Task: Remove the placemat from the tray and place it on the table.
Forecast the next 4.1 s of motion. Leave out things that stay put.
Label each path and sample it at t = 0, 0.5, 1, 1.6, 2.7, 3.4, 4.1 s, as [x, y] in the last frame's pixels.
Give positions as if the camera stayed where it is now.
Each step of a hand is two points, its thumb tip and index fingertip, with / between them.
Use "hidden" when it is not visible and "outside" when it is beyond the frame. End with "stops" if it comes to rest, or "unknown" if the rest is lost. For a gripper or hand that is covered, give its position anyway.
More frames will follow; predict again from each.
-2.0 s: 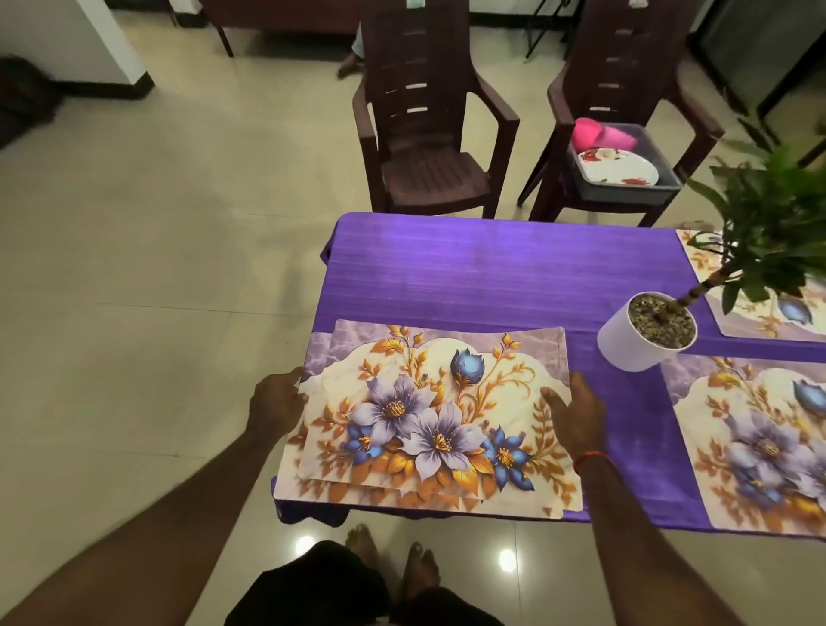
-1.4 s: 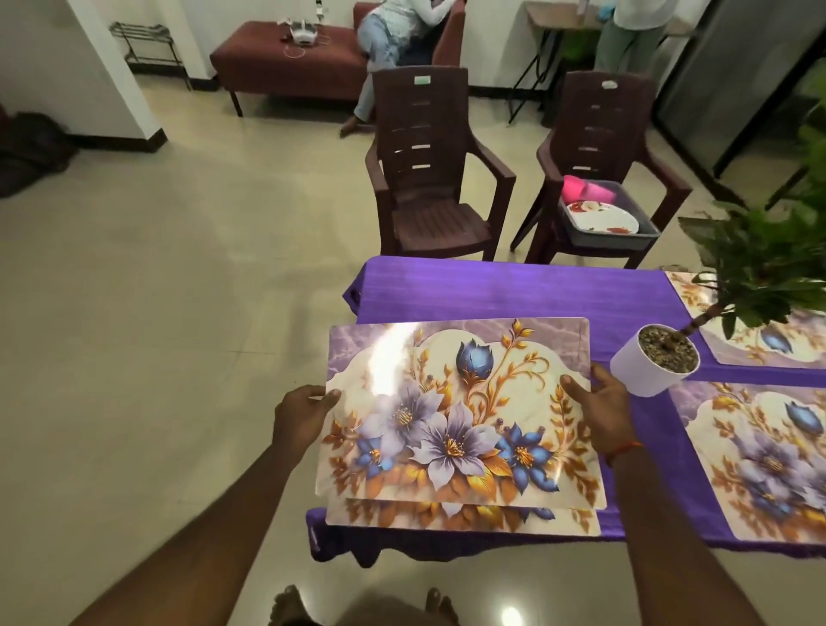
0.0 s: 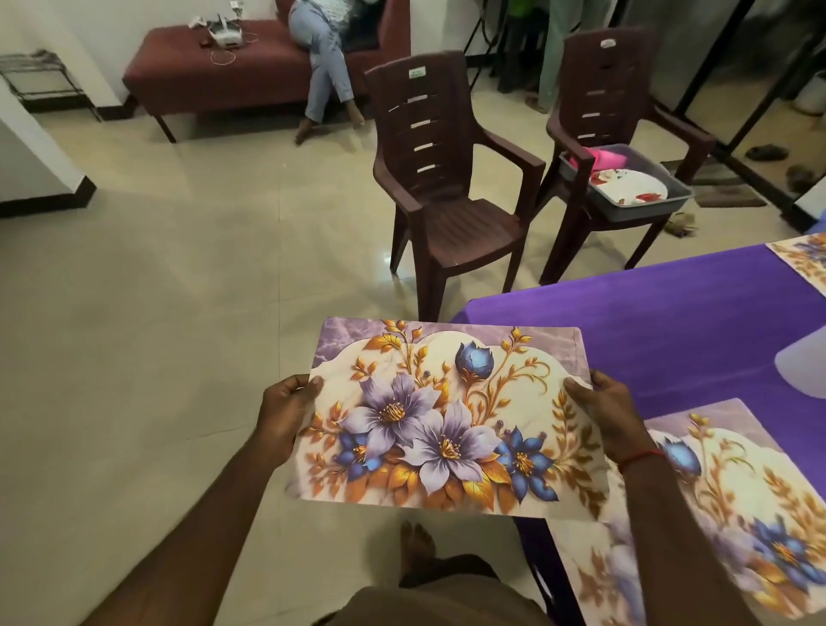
floral placemat: [449, 416] [416, 344] [407, 303] [471, 272] [529, 237] [585, 278] [619, 308]
left hand: [322, 383]/[323, 387] [316, 303]/[316, 306] [339, 247]/[341, 252] [430, 200]/[427, 207] [539, 181]/[535, 183] [616, 220]/[612, 223] [699, 281]/[701, 280]
right hand: [564, 382]/[564, 376] [520, 332]/[524, 327] [506, 315]/[513, 314] [564, 310]/[566, 313] [575, 295]/[582, 295] [605, 350]/[617, 369] [579, 364]/[583, 378]

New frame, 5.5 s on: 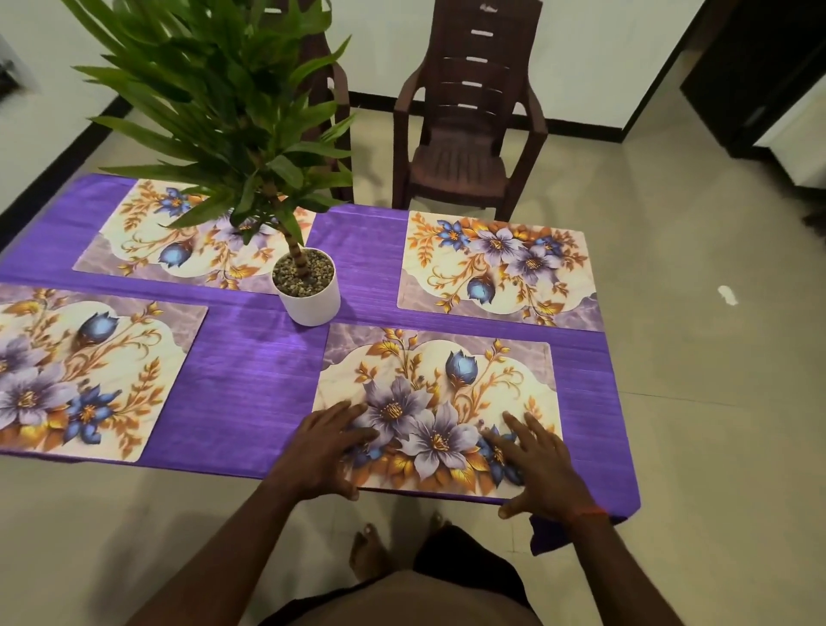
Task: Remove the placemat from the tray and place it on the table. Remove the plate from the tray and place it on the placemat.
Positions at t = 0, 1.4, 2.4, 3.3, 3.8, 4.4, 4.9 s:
floral placemat: [436, 410] [438, 410] [455, 415] [434, 399] [434, 399] hidden hidden
left hand: [364, 500]/[374, 434] [365, 498]/[374, 434] [391, 453]/[370, 401] [244, 544]/[189, 522] outside outside outside
right hand: [492, 509]/[488, 429] [490, 509]/[492, 436] [465, 408]/[456, 376] [298, 472]/[265, 431] [123, 617]/[53, 592] outside outside

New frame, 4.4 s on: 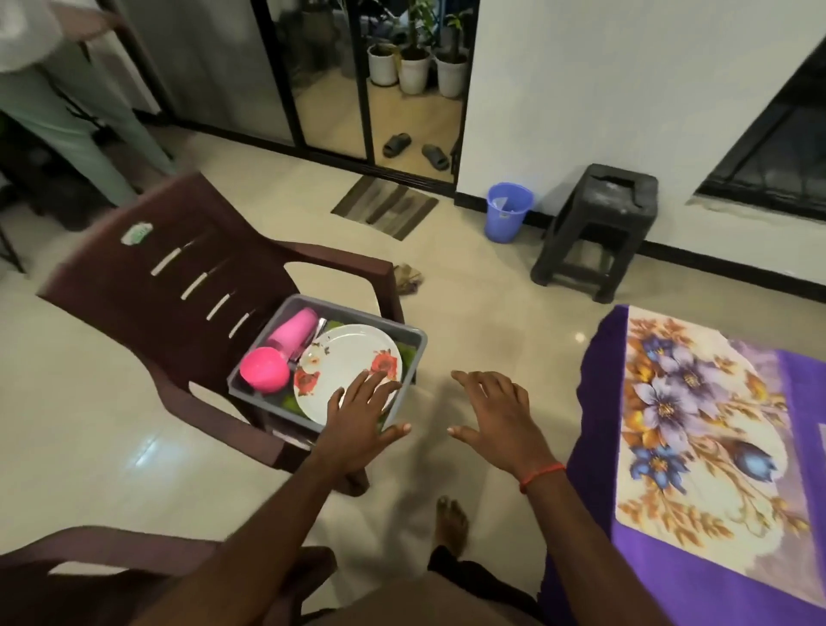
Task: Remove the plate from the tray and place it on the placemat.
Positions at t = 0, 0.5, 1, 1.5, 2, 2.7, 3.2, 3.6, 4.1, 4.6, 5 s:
stack of white rose-patterned plates: [347, 372] [347, 372] [349, 372] [355, 383] [362, 399] [371, 381] [400, 359] [452, 356] [539, 388] [605, 414] [637, 428]
left hand: [409, 425]/[396, 383] [360, 392]/[345, 363] [314, 376]/[297, 365] [305, 372]/[297, 373] [315, 371]/[303, 375] [308, 358]/[302, 368] [333, 311]/[320, 317] [397, 296]/[385, 301] [507, 300]/[495, 302] [600, 318]/[583, 316] [647, 332]/[633, 325]
right hand: [447, 425]/[456, 370] [401, 376]/[401, 340] [366, 352]/[369, 325] [371, 344]/[375, 339] [388, 354]/[388, 353] [397, 314]/[398, 314] [455, 314]/[463, 311] [515, 325]/[525, 346] [627, 358]/[639, 401] [731, 403]/[746, 437] [767, 441]/[759, 471]

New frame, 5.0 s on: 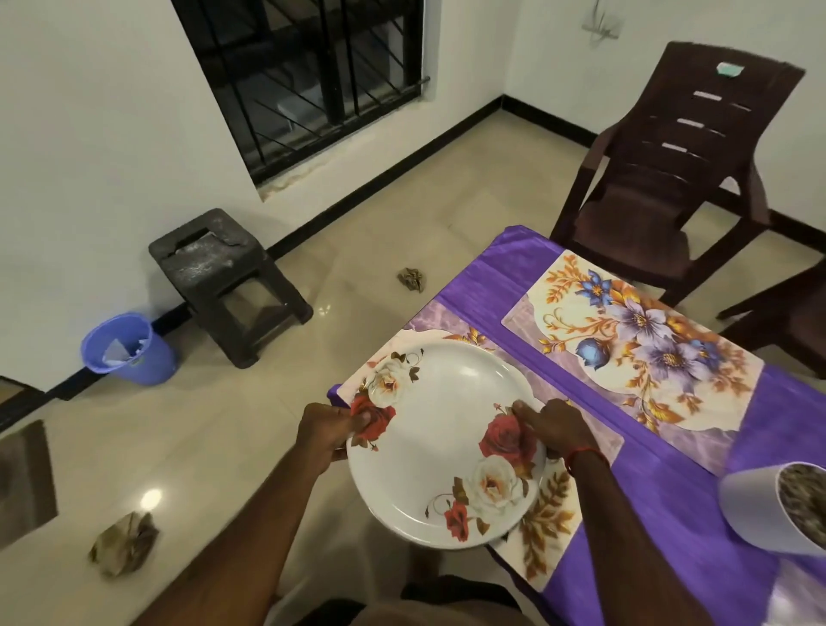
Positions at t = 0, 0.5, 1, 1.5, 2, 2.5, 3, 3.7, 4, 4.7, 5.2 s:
stack of white rose-patterned plates: [447, 443] [464, 422] [467, 414] [467, 414] [469, 402] [417, 357] [321, 303] [317, 232] [344, 212] [410, 165] [454, 157]
left hand: [374, 420]/[359, 421] [401, 394]/[382, 395] [397, 388]/[387, 388] [400, 377]/[382, 396] [392, 360]/[377, 383] [346, 324]/[336, 335] [256, 281]/[244, 283] [266, 206]/[255, 206] [300, 184]/[291, 181] [383, 138]/[377, 133] [441, 130]/[432, 124]
right hand: [514, 400]/[534, 425] [529, 388]/[548, 418] [535, 383]/[551, 410] [535, 382]/[549, 409] [544, 369]/[552, 398] [494, 325]/[505, 350] [390, 280]/[404, 295] [382, 223]/[392, 231] [404, 209]/[414, 218] [461, 172]/[466, 180] [502, 168]/[502, 173]

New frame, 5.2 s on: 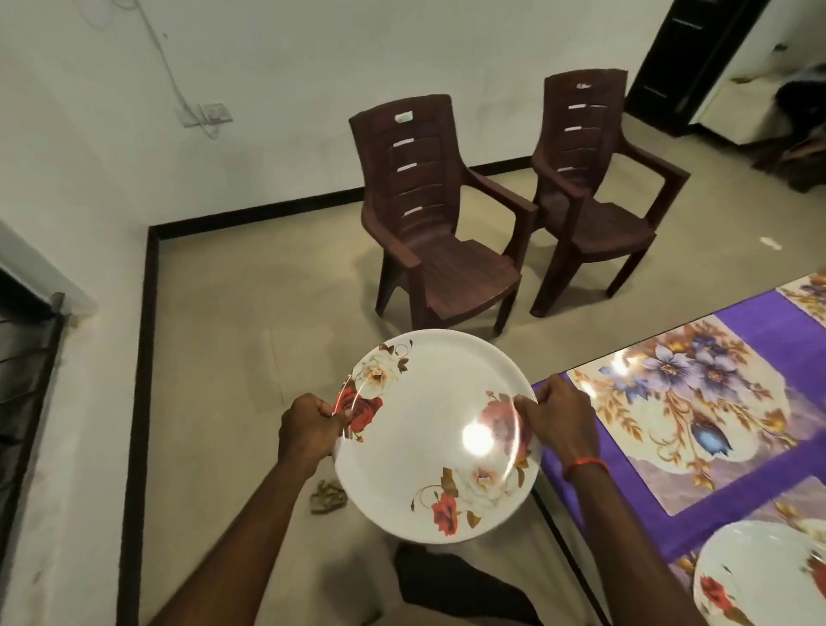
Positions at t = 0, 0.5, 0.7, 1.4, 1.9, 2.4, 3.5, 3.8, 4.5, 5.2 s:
stack of white rose-patterned plates: [438, 435] [479, 342] [487, 330] [514, 278] [549, 282] [619, 305] [682, 368] [696, 375] [701, 388] [702, 388]
left hand: [351, 413]/[332, 419] [412, 313]/[396, 315] [424, 300]/[409, 300] [479, 235]/[464, 235] [531, 239]/[519, 237] [612, 258]/[602, 247] [717, 332]/[712, 322] [734, 343]/[731, 334] [739, 357]/[734, 348] [739, 357]/[734, 344]
right hand: [516, 396]/[537, 406] [552, 327]/[568, 335] [560, 320]/[576, 328] [584, 294]/[596, 304] [614, 317]/[621, 329] [676, 359]/[678, 372] [693, 438]/[683, 441] [697, 441]/[683, 444] [706, 454]/[693, 462] [709, 454]/[698, 461]

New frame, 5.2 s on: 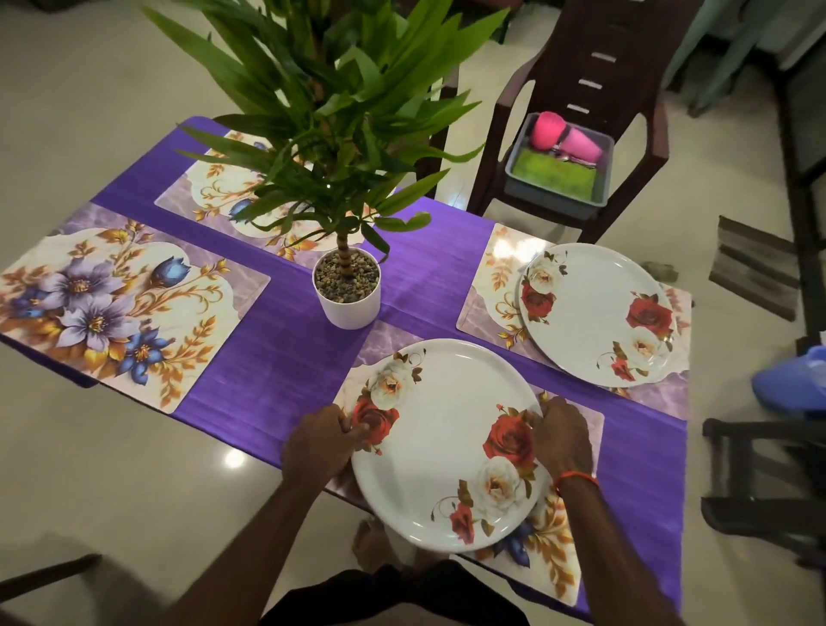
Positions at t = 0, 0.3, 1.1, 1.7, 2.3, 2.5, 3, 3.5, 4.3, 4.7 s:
stack of white rose-patterned plates: [449, 444] [446, 441] [354, 464] [207, 460] [129, 431] [113, 390] [105, 338] [104, 307] [100, 289] [98, 291]
left hand: [368, 423]/[343, 434] [359, 427]/[341, 441] [243, 461]/[224, 485] [76, 474]/[52, 482] outside outside outside outside [16, 278]/[5, 277] [19, 281]/[4, 278]
right hand: [529, 412]/[539, 417] [533, 410]/[542, 414] [427, 409]/[453, 404] [303, 389]/[316, 386] [221, 351]/[231, 349] [202, 322]/[217, 316] [191, 291]/[208, 287] [195, 279]/[210, 276] [189, 267]/[198, 265] [185, 270]/[191, 268]

